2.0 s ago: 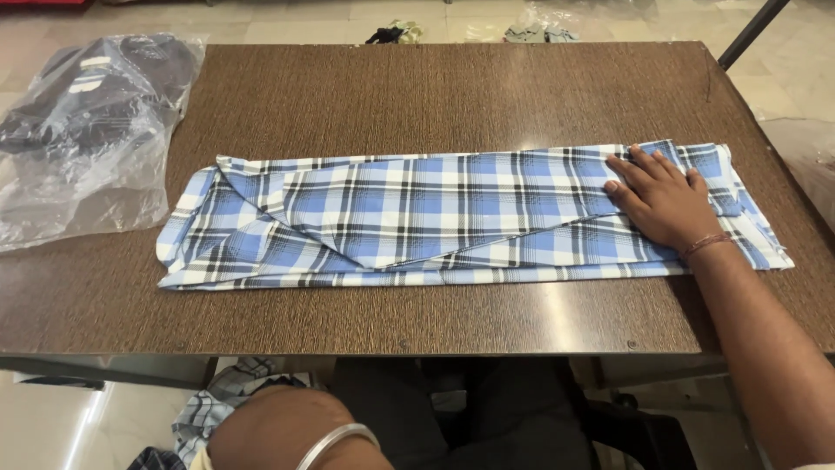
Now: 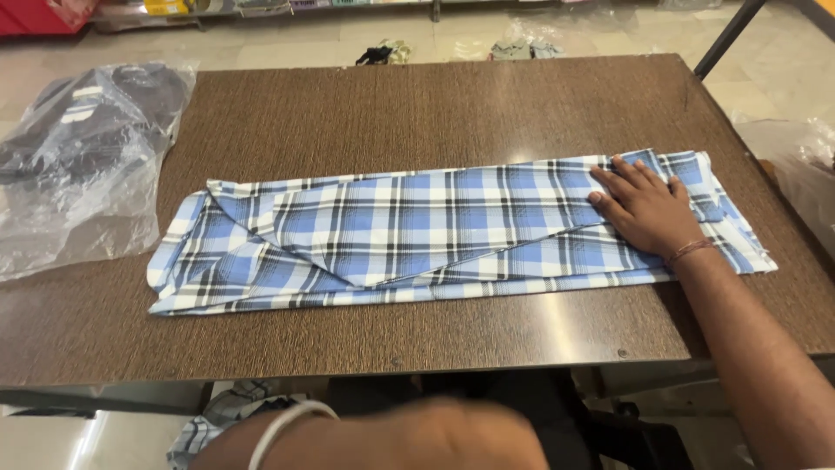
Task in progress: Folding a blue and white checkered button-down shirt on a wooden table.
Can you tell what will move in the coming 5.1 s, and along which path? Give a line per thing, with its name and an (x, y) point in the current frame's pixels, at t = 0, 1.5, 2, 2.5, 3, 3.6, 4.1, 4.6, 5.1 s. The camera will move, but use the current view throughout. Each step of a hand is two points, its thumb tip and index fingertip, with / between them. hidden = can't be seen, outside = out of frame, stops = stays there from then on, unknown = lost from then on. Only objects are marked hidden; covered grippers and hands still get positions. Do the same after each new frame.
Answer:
left hand: outside (350, 206)/(345, 161) (305, 193)/(288, 153) (302, 193)/(285, 152) (304, 195)/(285, 155) stops
right hand: (596, 200)/(597, 171) (605, 183)/(605, 151) (633, 184)/(639, 153) (630, 184)/(636, 152) (632, 182)/(637, 149) (632, 184)/(637, 152) stops

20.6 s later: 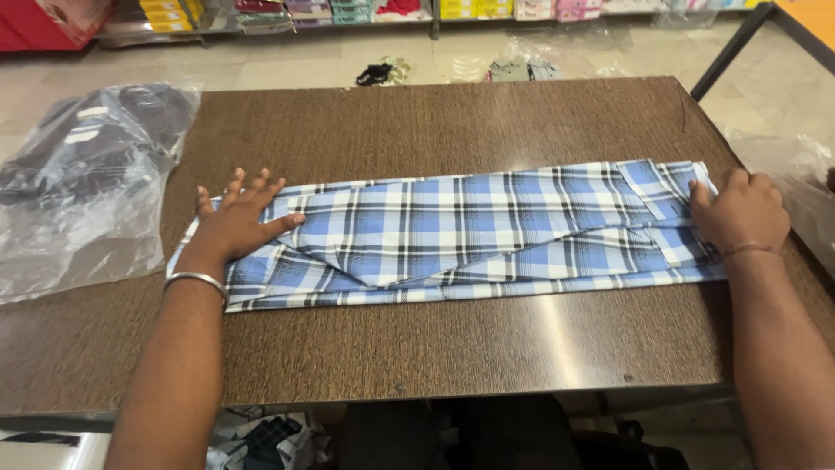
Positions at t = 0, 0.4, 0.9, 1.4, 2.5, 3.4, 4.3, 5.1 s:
blue and white checkered shirt: (470, 236) (458, 239) (462, 235) (463, 234) (475, 236) (480, 227) (424, 241) (432, 239)
left hand: (301, 219)/(282, 180) (301, 226)/(281, 185) (301, 224)/(278, 182) (300, 227)/(280, 184) (312, 227)/(283, 177) (327, 248)/(316, 196) stops
right hand: (693, 183)/(732, 182) (724, 183)/(757, 192) (690, 179)/(729, 210) (673, 188)/(720, 196) (695, 180)/(716, 179) unknown

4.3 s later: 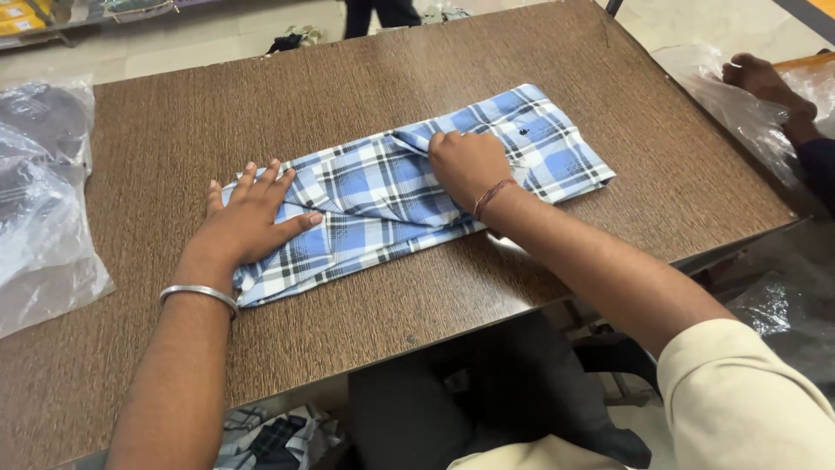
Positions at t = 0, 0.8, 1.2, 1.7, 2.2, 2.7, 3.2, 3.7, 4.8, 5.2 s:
blue and white checkered shirt: (411, 193) (418, 190) (418, 190) (418, 190) (418, 190) (418, 190) (421, 188) (427, 183) (434, 178) (431, 178)
left hand: (317, 217)/(290, 171) (321, 217)/(293, 171) (323, 219)/(296, 173) (513, 227)/(497, 189) (548, 237)/(534, 171) (520, 226)/(531, 193) (489, 210)/(501, 185) (471, 208)/(493, 174) (444, 169)/(478, 161) (452, 162)/(466, 158)
right hand: (445, 152)/(451, 154) (389, 301)/(366, 249) (525, 194)/(524, 137) (558, 153)/(565, 102) (542, 161)/(551, 108) (562, 162)/(556, 113) (611, 184)/(579, 158) (633, 176)/(601, 146) (636, 177)/(599, 142) (629, 179)/(598, 143)

